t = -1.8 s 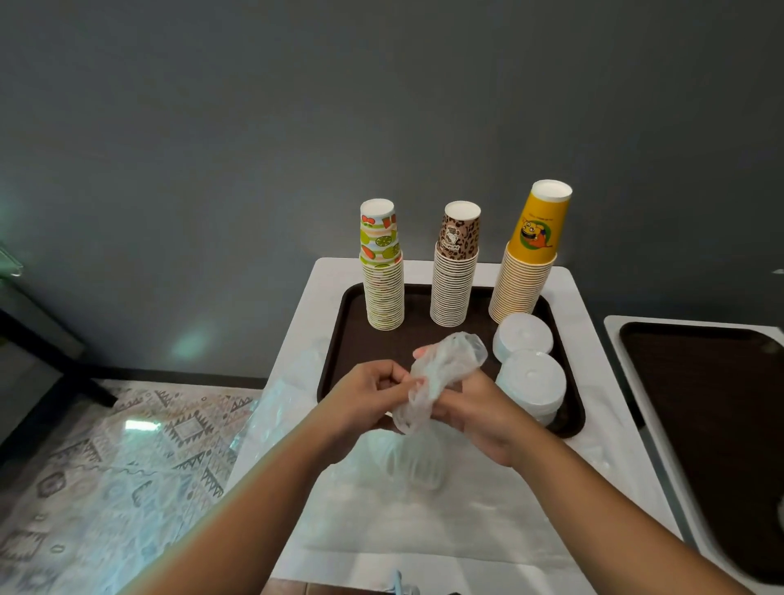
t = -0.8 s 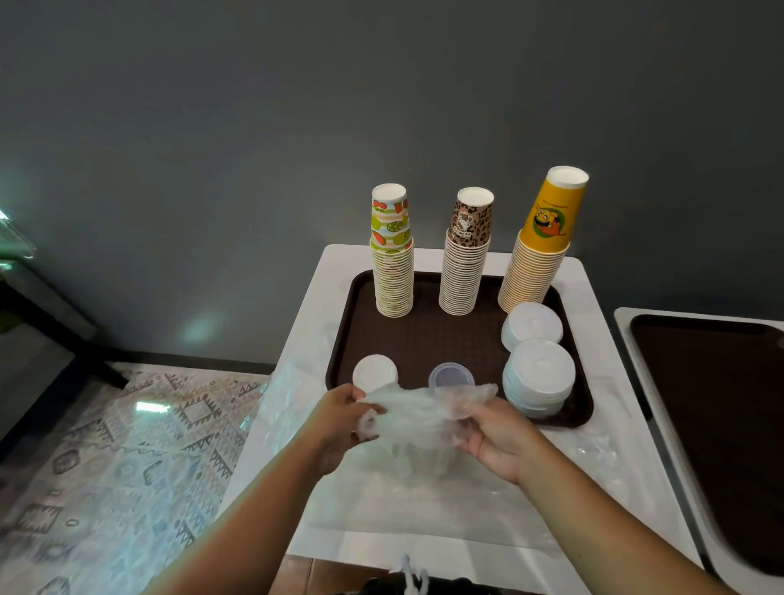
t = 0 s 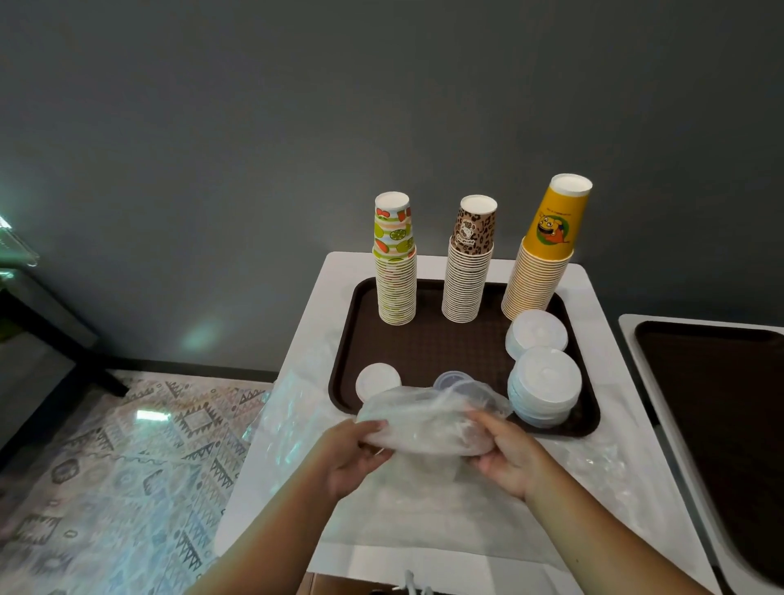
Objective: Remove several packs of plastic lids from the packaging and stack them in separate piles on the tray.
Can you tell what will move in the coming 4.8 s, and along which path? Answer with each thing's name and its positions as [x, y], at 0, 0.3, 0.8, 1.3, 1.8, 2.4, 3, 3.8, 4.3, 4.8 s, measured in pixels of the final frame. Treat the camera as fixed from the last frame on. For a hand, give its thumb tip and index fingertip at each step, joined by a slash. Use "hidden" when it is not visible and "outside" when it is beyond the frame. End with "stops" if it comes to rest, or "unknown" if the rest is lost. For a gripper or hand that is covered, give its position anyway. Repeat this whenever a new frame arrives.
clear plastic bag: [429, 427] [425, 441] [417, 437] [415, 437] [421, 437] [415, 436] [420, 453] [416, 459] [404, 478] [417, 478]
small stack of white lids: hidden hidden hidden hidden [405, 449] [402, 438] [397, 449] [396, 441] [384, 448] [364, 402]
small stack of white lids: hidden hidden hidden hidden hidden hidden [410, 451] [410, 441] [388, 458] [367, 408]
small stack of white lids: hidden hidden hidden hidden hidden hidden [429, 453] [428, 445] [421, 444] [420, 469]
small stack of white lids: hidden hidden hidden hidden hidden hidden [447, 458] [442, 450] [432, 448] [436, 471]
left hand: [387, 428]/[390, 418] [385, 424]/[388, 428] [403, 440]/[382, 417] [377, 415]/[385, 414] [376, 408]/[374, 414] [397, 437]/[401, 410] [421, 489]/[395, 414] [410, 458]/[391, 417] [385, 454]/[372, 432] [359, 400]/[360, 381]
right hand: [455, 412]/[447, 405] [455, 420]/[446, 408] [441, 422]/[443, 412] [428, 420]/[434, 405] [448, 420]/[447, 413] [412, 442]/[418, 405] [417, 492]/[420, 418] [417, 456]/[409, 417] [404, 460]/[398, 419] [392, 388]/[398, 365]

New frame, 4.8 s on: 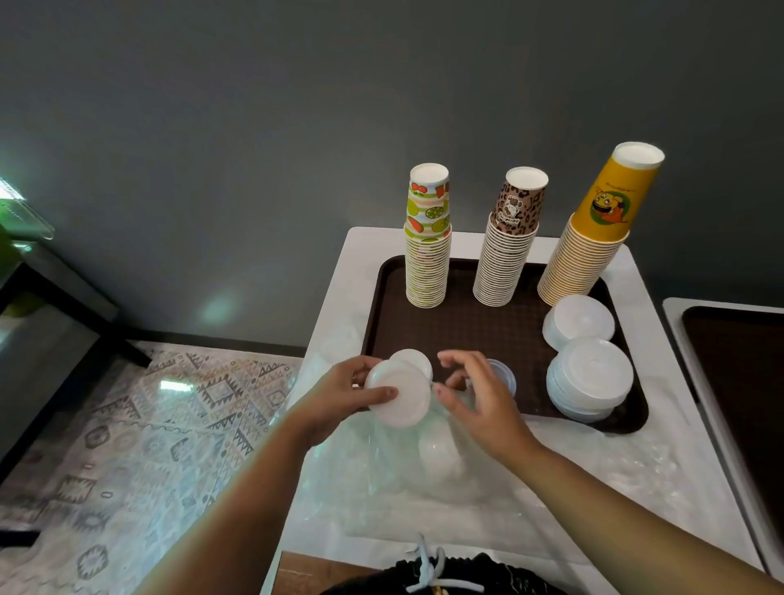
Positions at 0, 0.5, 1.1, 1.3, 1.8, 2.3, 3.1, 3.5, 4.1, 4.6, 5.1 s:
clear plastic bag: [431, 464] [431, 464] [431, 464] [431, 464] [431, 464] [431, 464] [431, 464] [431, 464] [431, 464] [431, 464] [462, 491]
small stack of white lids: [397, 393] [407, 405] [436, 350] [436, 343] [436, 342] [414, 308] [417, 320] stops
small stack of white lids: [402, 400] [415, 410] [448, 357] [456, 346] [460, 343] [473, 340] [463, 342] [415, 356] [407, 367] stops
small stack of white lids: [435, 451] [435, 451] [435, 451] [435, 451] [435, 451] [435, 451] [435, 451] [435, 451] [435, 451] [435, 451] [466, 497]
small stack of white lids: [450, 454] [450, 454] [450, 454] [450, 454] [450, 454] [450, 454] [450, 454] [450, 454] [450, 454] [450, 454] [481, 503]
left hand: [395, 394]/[392, 370] [413, 398]/[416, 383] [440, 345]/[442, 308] [458, 373]/[448, 306] [463, 369]/[449, 310] [439, 318]/[409, 284] [417, 306]/[398, 287] [398, 340]/[394, 343] [395, 361]/[388, 344] [445, 428]/[430, 444] [482, 456]/[438, 415]
right hand: [431, 382]/[435, 356] [439, 359]/[398, 381] [459, 324]/[421, 328] [466, 320]/[421, 325] [464, 315]/[423, 327] [485, 313]/[456, 324] [476, 326]/[472, 328] [422, 346]/[423, 331] [421, 371]/[424, 347] [455, 423]/[455, 414] [473, 453]/[464, 438]

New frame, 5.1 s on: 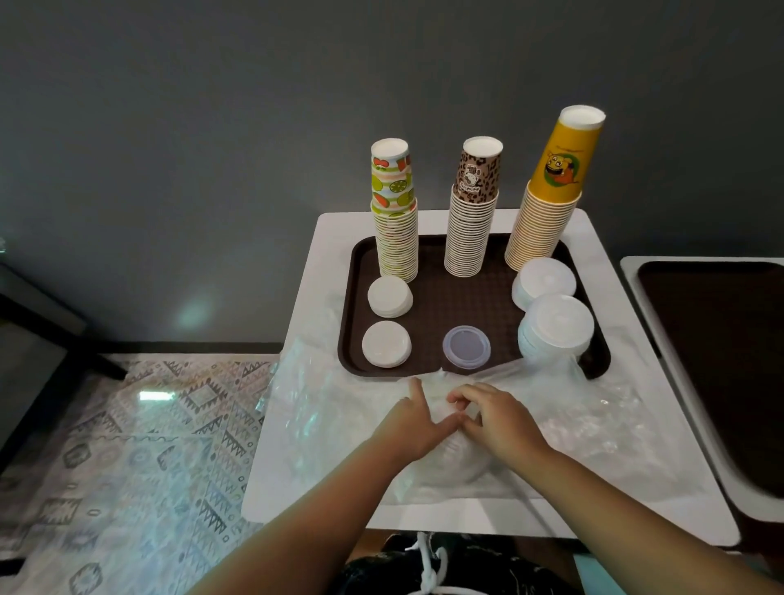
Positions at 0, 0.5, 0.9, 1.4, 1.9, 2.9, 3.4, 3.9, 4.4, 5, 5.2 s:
clear plastic bag: [447, 448] [432, 444] [438, 426] stops
small stack of white lids: [451, 451] [437, 419] [386, 389] [363, 353] [428, 333] [406, 313] [381, 281] [396, 337] [385, 335] stops
small stack of white lids: [466, 456] [438, 433] [390, 398] [379, 361] [444, 349] [426, 331] [433, 315] [462, 313] [449, 298] [393, 286] [394, 290]
left hand: [463, 412]/[420, 382] [429, 423]/[420, 388] [373, 393]/[380, 380] [359, 364]/[362, 348] [425, 330]/[432, 306] [428, 335]/[413, 287] [405, 299]/[381, 265] [406, 362]/[396, 311] [431, 311]/[408, 257] [399, 298]/[380, 259] [406, 301]/[384, 264]
right hand: [455, 412]/[445, 400] [474, 423]/[459, 398] [475, 423]/[458, 400] [467, 382]/[471, 389] [451, 304]/[407, 311] [415, 286]/[382, 305] [429, 274]/[404, 290] [467, 282]/[443, 284] [451, 265]/[427, 279] [401, 271]/[410, 266] [401, 282]/[405, 278]

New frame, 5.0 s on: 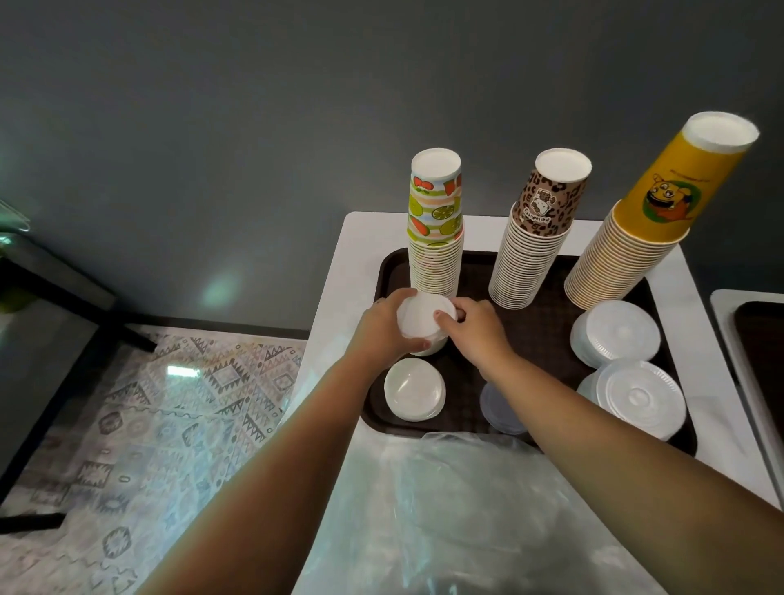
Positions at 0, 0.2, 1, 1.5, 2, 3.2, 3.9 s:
clear plastic bag: [473, 503] [473, 503] [473, 503] [474, 492] [470, 410] [528, 396] [489, 467]
left hand: [431, 342]/[412, 288] [439, 345]/[416, 294] [433, 337]/[417, 297] [476, 497]/[471, 498] [471, 424]/[501, 433] [446, 453]/[471, 437] [480, 531]/[474, 468]
right hand: [436, 307]/[447, 297] [435, 318]/[441, 308] [441, 365]/[442, 348] [488, 439]/[492, 438] [496, 439]/[504, 419] [665, 420]/[659, 407] [509, 524]/[512, 463]

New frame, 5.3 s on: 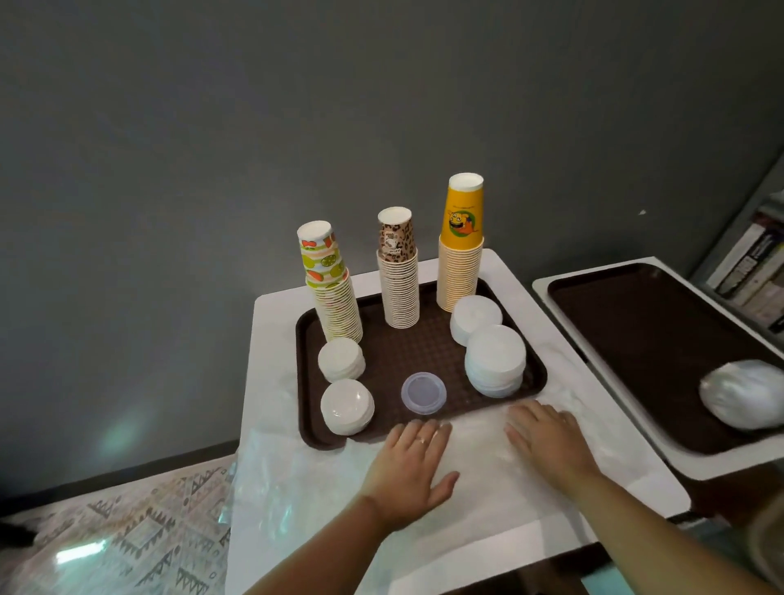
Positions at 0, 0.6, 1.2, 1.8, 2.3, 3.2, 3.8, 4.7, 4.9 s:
translucent plastic bag: [744, 394] [744, 394] [733, 396] [712, 409] [658, 354] [498, 321] [447, 379] [456, 415] [444, 407]
left hand: [456, 462]/[445, 444] [644, 366]/[620, 354] [733, 361]/[698, 348] [740, 374]/[714, 375] [692, 311]/[679, 314] [534, 375]/[481, 324] [457, 463]/[427, 410] [447, 382]/[451, 377] [437, 372]/[443, 364]
right hand: [503, 422]/[504, 406] [654, 370]/[653, 359] [760, 385]/outside [752, 382]/[760, 376] [690, 315]/[679, 319] [526, 268]/[532, 284] [460, 300]/[460, 306] [443, 365]/[442, 366] [450, 354]/[448, 359]

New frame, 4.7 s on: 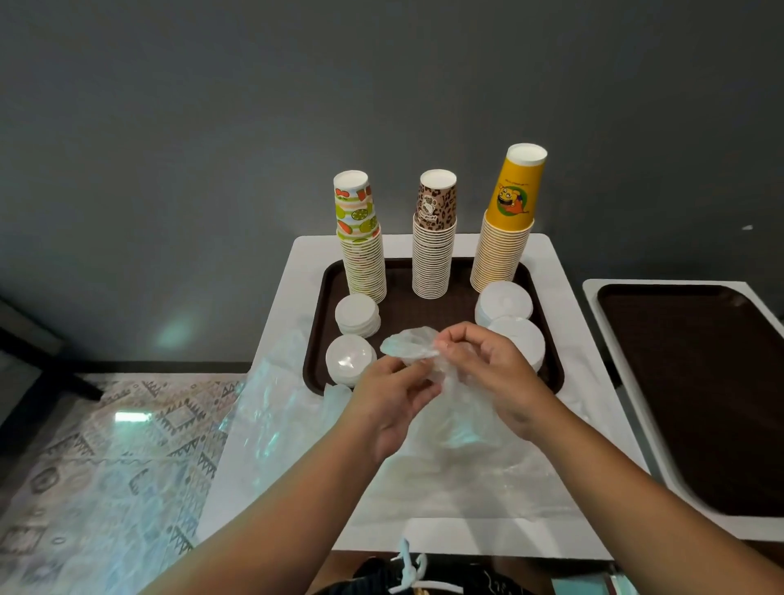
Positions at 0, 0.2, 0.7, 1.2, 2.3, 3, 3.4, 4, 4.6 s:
translucent plastic bag: [443, 399] [434, 388] [415, 397] [415, 401] [412, 413] [413, 415] [408, 425] [389, 430] [369, 446]
left hand: [435, 365]/[440, 362] [427, 353]/[434, 347] [409, 378]/[396, 355] [410, 393]/[413, 388] [379, 401]/[359, 388] [379, 406]/[349, 364] [407, 447]/[400, 415] [365, 438]/[364, 433] [367, 471]/[362, 462]
right hand: [433, 348]/[431, 349] [446, 339]/[442, 343] [443, 348]/[430, 350] [431, 378]/[431, 369] [432, 405]/[437, 402] [430, 417]/[446, 371] [414, 452]/[403, 412] [403, 439]/[402, 389] [406, 462]/[405, 387]

